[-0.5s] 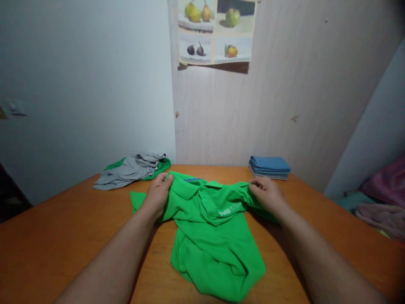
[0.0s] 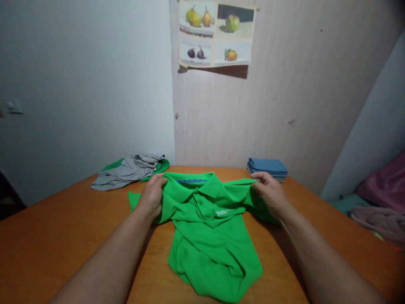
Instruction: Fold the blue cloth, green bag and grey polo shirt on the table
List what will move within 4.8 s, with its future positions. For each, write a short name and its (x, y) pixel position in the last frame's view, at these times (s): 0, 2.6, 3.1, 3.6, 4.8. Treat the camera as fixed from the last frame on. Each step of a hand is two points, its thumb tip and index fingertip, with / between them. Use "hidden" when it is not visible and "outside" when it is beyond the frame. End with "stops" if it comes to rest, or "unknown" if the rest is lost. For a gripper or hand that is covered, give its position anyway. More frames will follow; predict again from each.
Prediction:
green polo shirt: (210, 232) (206, 203) (193, 186) outside (191, 187)
left hand: (170, 180)/(167, 177) (145, 130)/(150, 138) (61, 45)/(91, 74) (69, 257)/(47, 280) unknown
right hand: (251, 184)/(251, 177) (262, 139)/(259, 141) unknown

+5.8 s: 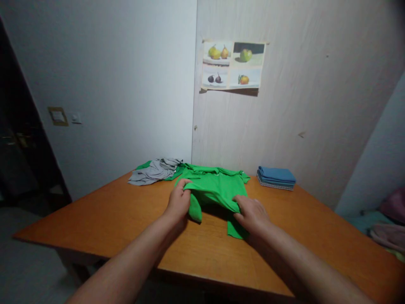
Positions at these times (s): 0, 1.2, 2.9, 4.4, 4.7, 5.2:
green polo shirt: (215, 190) (221, 257) (221, 228) (211, 234) stops
left hand: (193, 193)/(197, 186) (163, 291)/(164, 287) (204, 171)/(203, 167) (154, 200)/(149, 200) (141, 195)/(140, 194) (145, 232)/(142, 233)

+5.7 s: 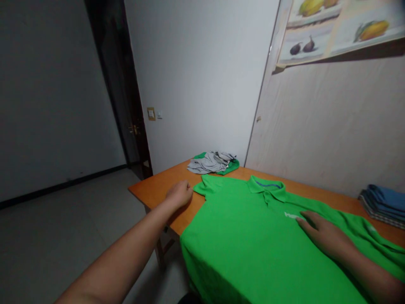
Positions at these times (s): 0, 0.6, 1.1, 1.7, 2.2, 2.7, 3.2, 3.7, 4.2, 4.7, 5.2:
green polo shirt: (263, 245) (263, 243) (261, 242) (262, 242) (265, 239) (267, 236) (271, 235) (268, 233) (266, 234) stops
left hand: (191, 190)/(188, 192) (190, 185)/(189, 183) (203, 181)/(197, 182) (192, 174)/(190, 170) unknown

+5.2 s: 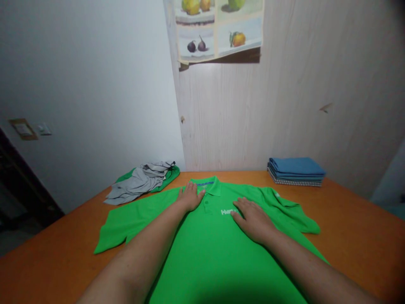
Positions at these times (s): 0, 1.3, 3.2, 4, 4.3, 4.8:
green polo shirt: (214, 247) (214, 247) hidden (226, 246) (226, 244) (223, 245)
left hand: (204, 190)/(196, 185) (228, 187)/(218, 179) unknown

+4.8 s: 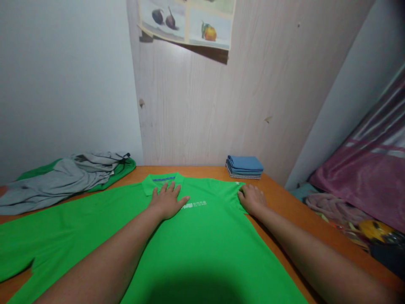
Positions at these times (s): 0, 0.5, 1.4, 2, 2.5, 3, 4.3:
right hand: (239, 191)/(241, 192) (230, 188)/(232, 186) (200, 188)/(206, 180) (230, 191)/(235, 185) (188, 187)/(194, 179) (186, 189)/(188, 183) (187, 210)/(195, 196)

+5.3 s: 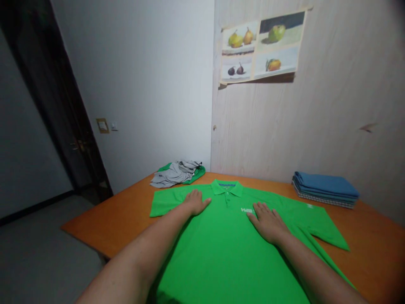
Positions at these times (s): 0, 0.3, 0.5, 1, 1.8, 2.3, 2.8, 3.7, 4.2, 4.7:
left hand: (211, 198)/(202, 192) (210, 201)/(201, 192) (208, 192)/(202, 190) (210, 192)/(205, 186) (161, 186)/(160, 189) (162, 200)/(153, 200) (161, 193)/(163, 191) (212, 200)/(210, 191) (197, 192)/(195, 188) (213, 201)/(206, 192)

